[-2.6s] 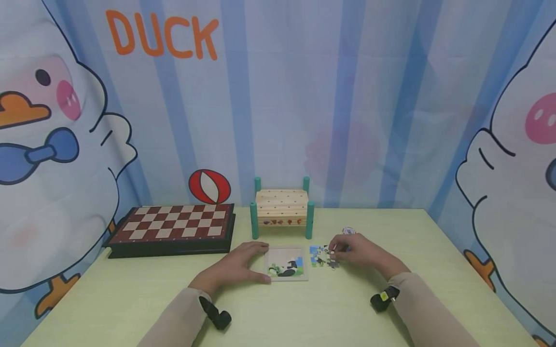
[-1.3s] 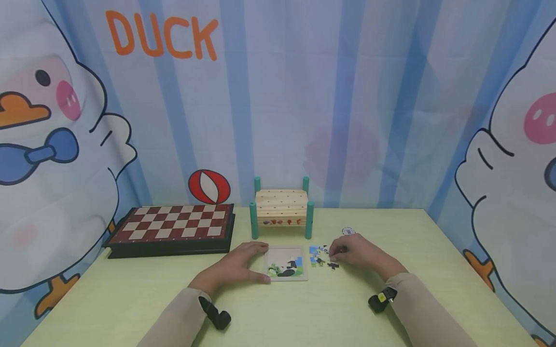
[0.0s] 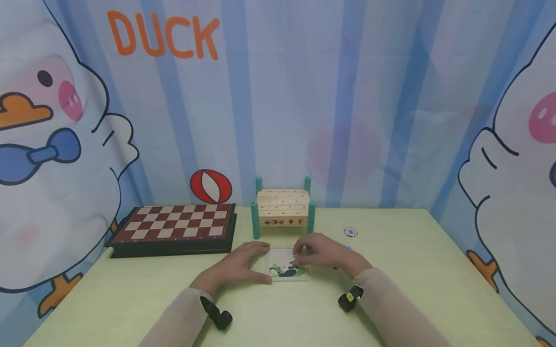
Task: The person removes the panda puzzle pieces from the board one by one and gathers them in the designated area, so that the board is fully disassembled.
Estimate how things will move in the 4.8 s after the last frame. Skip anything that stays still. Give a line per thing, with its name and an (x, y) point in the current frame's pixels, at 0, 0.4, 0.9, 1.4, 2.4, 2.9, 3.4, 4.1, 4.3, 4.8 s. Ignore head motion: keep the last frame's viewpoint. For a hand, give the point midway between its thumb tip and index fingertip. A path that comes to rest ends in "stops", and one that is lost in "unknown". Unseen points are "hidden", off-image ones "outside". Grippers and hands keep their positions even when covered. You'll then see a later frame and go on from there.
blue and black puzzle piece: (295, 263) (296, 263) (296, 262) (296, 262) (295, 259) (296, 260) (297, 261) (297, 260) (298, 260) (310, 257)
right hand: (293, 253) (293, 255) (293, 255) (293, 255) (293, 253) (292, 253) (291, 253) (293, 251) (293, 250) (305, 248)

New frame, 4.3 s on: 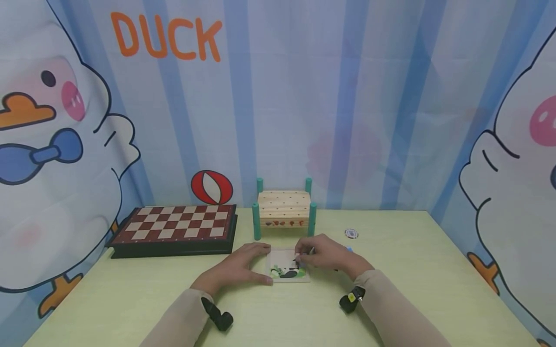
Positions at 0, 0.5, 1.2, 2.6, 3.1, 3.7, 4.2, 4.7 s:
blue and black puzzle piece: (299, 261) (311, 258) (347, 257) (354, 264) stops
right hand: (294, 251) (306, 249) (339, 248) (345, 254) stops

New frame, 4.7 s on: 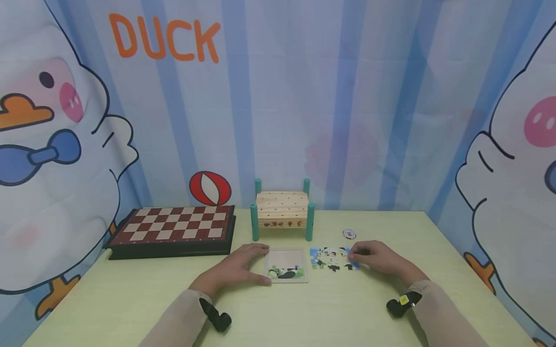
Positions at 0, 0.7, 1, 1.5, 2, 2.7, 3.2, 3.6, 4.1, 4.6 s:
right hand: (343, 251) (337, 243) (303, 250) (271, 262) (272, 261) (272, 259) (270, 259) (270, 258) (270, 258) (273, 254)

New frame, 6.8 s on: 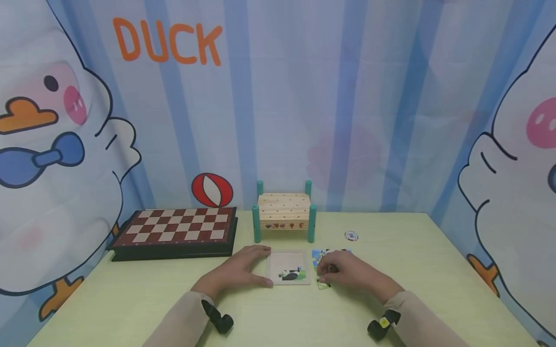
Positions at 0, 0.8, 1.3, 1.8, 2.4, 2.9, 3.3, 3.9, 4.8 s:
right hand: (315, 269) (315, 270) (314, 269) (314, 268) (314, 267) (312, 261) (298, 255) (286, 264) (287, 268)

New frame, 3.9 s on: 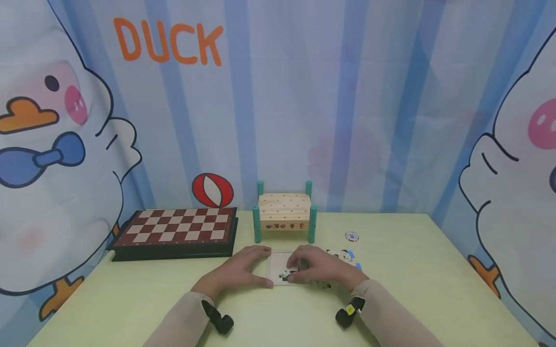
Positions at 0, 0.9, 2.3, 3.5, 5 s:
mostly black panda body puzzle piece: (288, 276) (288, 276) (287, 276) (288, 275) (299, 270)
right hand: (286, 265) (287, 268) (287, 268) (287, 266) (297, 260)

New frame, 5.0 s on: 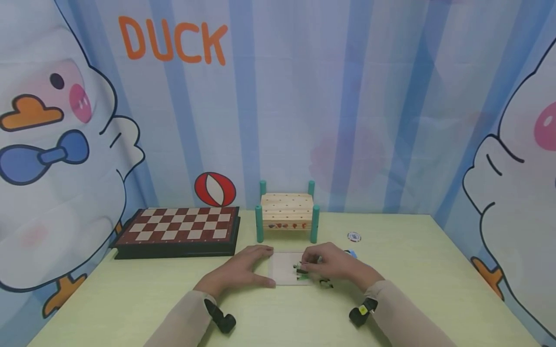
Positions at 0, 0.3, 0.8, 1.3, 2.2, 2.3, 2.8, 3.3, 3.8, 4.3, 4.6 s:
mostly black panda body puzzle piece: (301, 270) (317, 271) (340, 278) (343, 282) stops
right hand: (300, 260) (314, 261) (333, 267) (335, 271) (336, 270) (336, 270) (335, 269) (336, 268) (335, 266) (319, 260) (305, 258)

